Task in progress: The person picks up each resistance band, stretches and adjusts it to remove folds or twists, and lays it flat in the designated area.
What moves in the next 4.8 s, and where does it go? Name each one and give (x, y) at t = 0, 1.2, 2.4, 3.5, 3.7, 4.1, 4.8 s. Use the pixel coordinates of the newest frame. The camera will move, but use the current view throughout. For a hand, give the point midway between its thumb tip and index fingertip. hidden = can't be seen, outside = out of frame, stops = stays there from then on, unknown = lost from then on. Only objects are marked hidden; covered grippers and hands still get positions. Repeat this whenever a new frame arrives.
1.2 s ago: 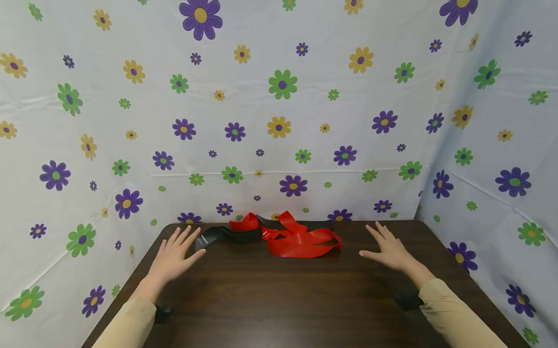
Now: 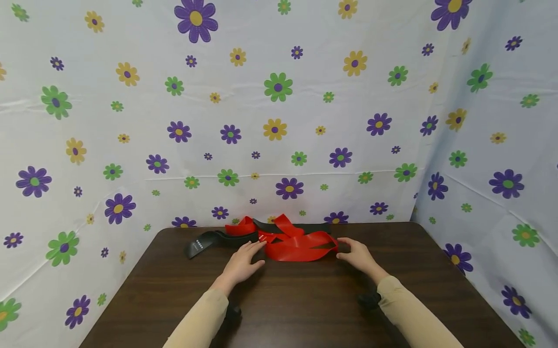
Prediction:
red resistance band: (299, 252) (300, 252) (300, 253) (301, 260) (298, 263) (297, 265) (292, 262)
left hand: (264, 254) (272, 255) (262, 253) (261, 269) (260, 270) (256, 273) (253, 274)
right hand: (339, 249) (336, 249) (338, 244) (340, 248) (338, 250) (337, 248) (333, 239)

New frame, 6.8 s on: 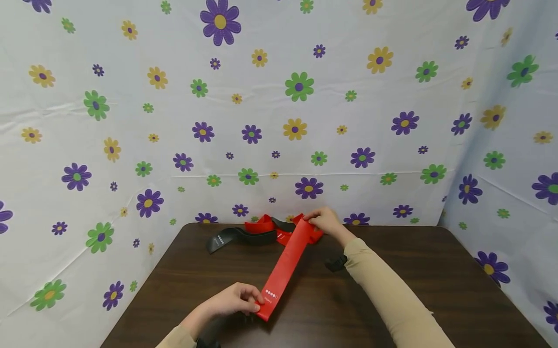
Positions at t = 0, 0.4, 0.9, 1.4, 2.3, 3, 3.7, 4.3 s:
red resistance band: (287, 264) (280, 266) (269, 271) (261, 277) (255, 285) stops
left hand: (259, 310) (257, 319) (249, 330) (241, 336) (236, 339) (242, 338) stops
right hand: (307, 221) (295, 221) (279, 227) (268, 234) (261, 249) (262, 252) (261, 256) (261, 259)

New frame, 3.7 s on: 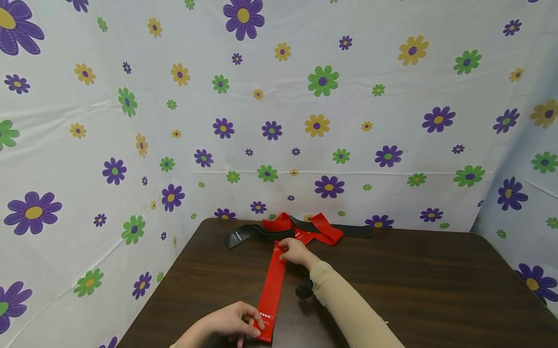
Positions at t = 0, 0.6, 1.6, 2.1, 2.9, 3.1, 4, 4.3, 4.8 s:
left hand: (259, 337) (259, 338) (259, 341) (259, 341) (261, 321) (259, 297) (229, 245) (222, 242) (221, 242)
right hand: (278, 254) (278, 257) (279, 257) (281, 257) (298, 246) (300, 244) (303, 239) stops

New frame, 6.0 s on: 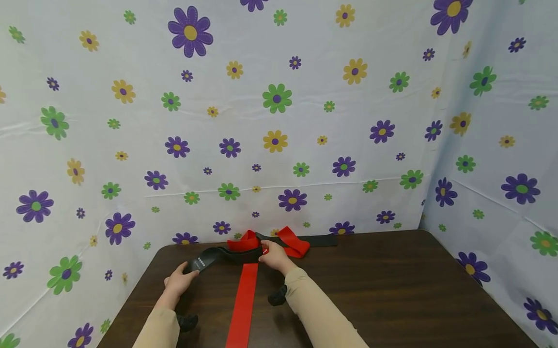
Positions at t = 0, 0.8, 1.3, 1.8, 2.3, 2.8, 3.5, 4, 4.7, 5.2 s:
black resistance band: (226, 253) (226, 254) (225, 263) (225, 262) (228, 264) (238, 271) (256, 269) (262, 272) (271, 280) (282, 284)
left hand: (188, 269) (188, 274) (184, 275) (177, 276) (178, 282) (188, 294) (207, 293) (214, 295) (232, 323) (248, 337)
right hand: (258, 252) (259, 260) (261, 256) (264, 250) (268, 248) (280, 250) (297, 245) (303, 246) (304, 237) (305, 234)

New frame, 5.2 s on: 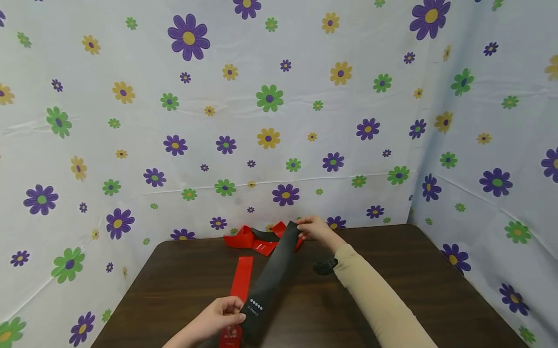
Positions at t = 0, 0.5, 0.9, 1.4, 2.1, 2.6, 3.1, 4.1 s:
black resistance band: (274, 273) (274, 268) (273, 269) (272, 273) (273, 282) (269, 290) (269, 296) (266, 298)
left hand: (242, 321) (245, 304) (243, 309) (242, 319) (255, 339) (256, 347) outside outside
right hand: (297, 227) (300, 224) (295, 228) (293, 231) (282, 238) (275, 248) (272, 258) (270, 257)

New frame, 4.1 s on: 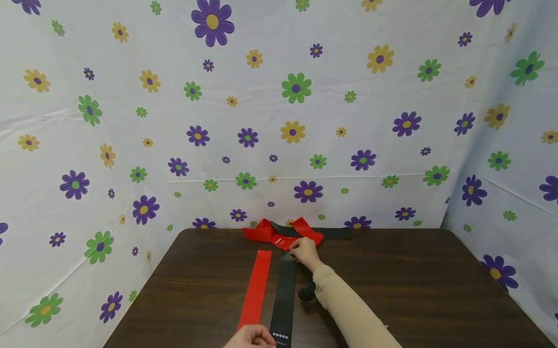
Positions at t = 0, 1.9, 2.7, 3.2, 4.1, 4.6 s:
right hand: (289, 253) (299, 248) (314, 239) (317, 243) stops

